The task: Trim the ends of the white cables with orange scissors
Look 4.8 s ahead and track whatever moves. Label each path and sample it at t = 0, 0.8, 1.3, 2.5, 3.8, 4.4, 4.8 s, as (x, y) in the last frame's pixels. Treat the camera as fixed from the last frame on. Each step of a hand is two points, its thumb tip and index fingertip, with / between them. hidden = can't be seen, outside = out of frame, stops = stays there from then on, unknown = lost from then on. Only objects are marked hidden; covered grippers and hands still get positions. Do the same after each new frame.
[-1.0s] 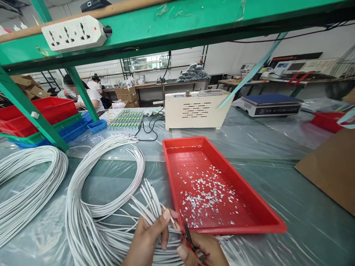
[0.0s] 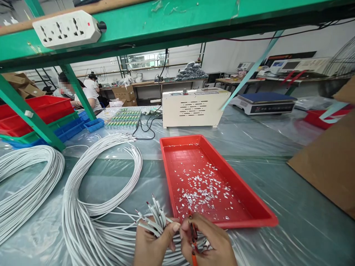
orange-handled scissors: (193, 242) (215, 213) (211, 213) (202, 252) (220, 217) (218, 201) (225, 212)
bunch of white cables: (155, 219) (152, 211) (192, 254) (169, 204) (176, 196) (181, 209) (183, 206)
left hand: (180, 220)/(179, 225) (173, 214)/(179, 221) outside (183, 217)/(180, 216) (188, 206)/(186, 206) (197, 219)/(188, 224) (199, 217)/(191, 213)
right hand: (186, 231)/(184, 237) (214, 208)/(206, 199) (207, 207)/(203, 204) (204, 241)/(202, 250) (203, 199)/(202, 201) (220, 206)/(210, 199) (215, 201)/(209, 198)

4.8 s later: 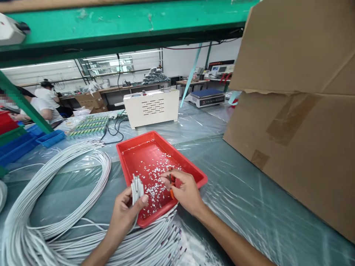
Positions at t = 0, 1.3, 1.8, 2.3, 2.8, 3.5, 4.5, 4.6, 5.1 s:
orange-handled scissors: (172, 186) (190, 193) (193, 231) (201, 242) (191, 234) (185, 204) (166, 204) stops
bunch of white cables: (137, 192) (143, 199) (144, 202) (152, 226) (151, 227) (130, 198) (127, 199) stops
left hand: (149, 196)/(145, 196) (158, 202)/(157, 202) (156, 204)/(157, 206) (169, 241)/(167, 236) (164, 237)/(166, 235) (145, 199)/(149, 197) (143, 196)/(148, 205) (144, 197)/(148, 209) (147, 202)/(147, 209)
right hand: (165, 180)/(161, 179) (175, 187)/(178, 195) (184, 232)/(197, 244) (179, 241)/(185, 244) (171, 235)/(170, 233) (169, 199)/(173, 200) (153, 202)/(172, 204) (154, 203)/(172, 205) (154, 207)/(174, 207)

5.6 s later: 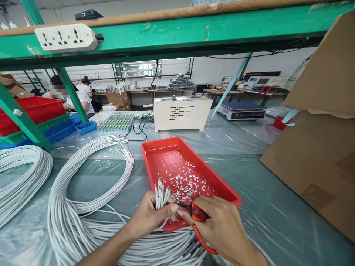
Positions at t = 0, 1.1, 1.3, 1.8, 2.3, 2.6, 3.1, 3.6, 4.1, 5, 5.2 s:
orange-handled scissors: (197, 217) (199, 223) (198, 226) (204, 215) (199, 212) (197, 213) (198, 211) (212, 205) (203, 203) (210, 205) (206, 208)
bunch of white cables: (161, 197) (160, 201) (164, 205) (164, 209) (164, 202) (164, 210) (164, 207) (164, 200) (172, 205) (166, 197) (163, 197)
left hand: (178, 205)/(178, 217) (185, 211)/(188, 215) (183, 213)/(186, 217) (186, 220)/(188, 225) (182, 210)/(183, 217) (178, 211)/(182, 217) (176, 208)/(178, 214) (182, 208)/(182, 223) (189, 220)/(183, 213) (182, 200)/(179, 198) (182, 199)/(182, 199)
right hand: (184, 210)/(202, 220) (201, 212)/(195, 222) (205, 220)/(197, 229) (188, 217)/(192, 226) (184, 206)/(189, 215) (183, 207)/(187, 217) (182, 204)/(185, 214) (193, 193)/(195, 199) (192, 194)/(197, 204) (192, 201)/(205, 207) (190, 203)/(214, 212)

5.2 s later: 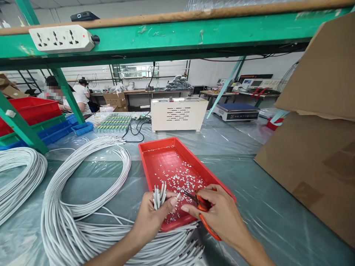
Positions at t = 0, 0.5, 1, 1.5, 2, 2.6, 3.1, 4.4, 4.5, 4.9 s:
orange-handled scissors: (202, 208) (201, 213) (202, 215) (201, 217) (199, 214) (197, 216) (203, 217) (202, 212) (202, 213) (200, 215)
bunch of white cables: (159, 198) (162, 201) (163, 202) (161, 201) (162, 204) (158, 200) (160, 202) (164, 203) (164, 203) (158, 202)
left hand: (178, 200)/(178, 199) (184, 204)/(184, 207) (185, 204)/(182, 216) (185, 209)/(179, 212) (180, 204)/(181, 210) (179, 204)/(173, 206) (181, 208)/(178, 210) (182, 206)/(181, 209) (181, 207)/(180, 209) (179, 207)/(177, 209)
right hand: (186, 204)/(209, 212) (185, 210)/(210, 217) (186, 211)/(212, 220) (186, 213)/(211, 222) (184, 210)/(207, 221) (180, 217)/(199, 221) (180, 209)/(178, 204) (181, 207)/(178, 204) (180, 208)/(179, 205) (192, 209)/(182, 202)

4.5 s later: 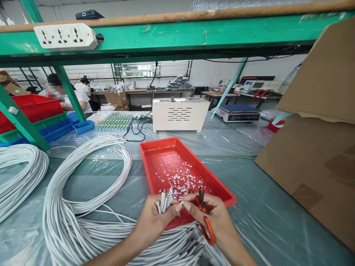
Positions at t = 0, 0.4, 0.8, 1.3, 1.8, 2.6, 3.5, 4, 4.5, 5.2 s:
orange-handled scissors: (203, 212) (202, 214) (193, 223) (198, 224) (203, 215) (182, 230) hidden hidden (177, 230) (192, 228)
bunch of white cables: (165, 202) (160, 200) (164, 202) (165, 203) (164, 199) (153, 194) (148, 190) (148, 191) (148, 190) (153, 197)
left hand: (182, 205)/(181, 207) (181, 206)/(178, 208) (180, 210)/(183, 215) (182, 215)/(189, 220) (180, 205)/(184, 217) (170, 196)/(168, 211) (165, 190)/(165, 202) (167, 193)/(163, 203) (163, 189)/(162, 202) (172, 198)/(167, 208)
right hand: (181, 207)/(180, 203) (193, 208)/(184, 201) (198, 214)/(193, 224) (198, 223)/(195, 229) (182, 212)/(181, 208) (182, 219)/(172, 218) unknown

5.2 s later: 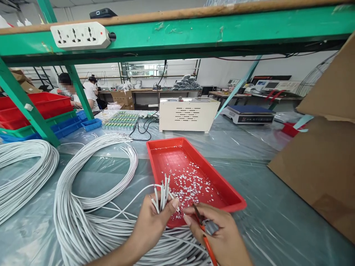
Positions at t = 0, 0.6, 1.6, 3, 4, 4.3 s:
orange-handled scissors: (204, 232) (201, 220) (206, 223) (202, 231) (204, 227) (195, 221)
left hand: (183, 200)/(177, 210) (184, 203)/(186, 213) (182, 201)/(176, 211) (183, 200)/(178, 212) (179, 195)/(174, 212) (175, 194)/(175, 212)
right hand: (189, 217)/(185, 219) (184, 216)/(186, 222) (190, 211)/(187, 213) (197, 227)/(190, 231) (187, 213)/(185, 217) (179, 214)/(179, 216)

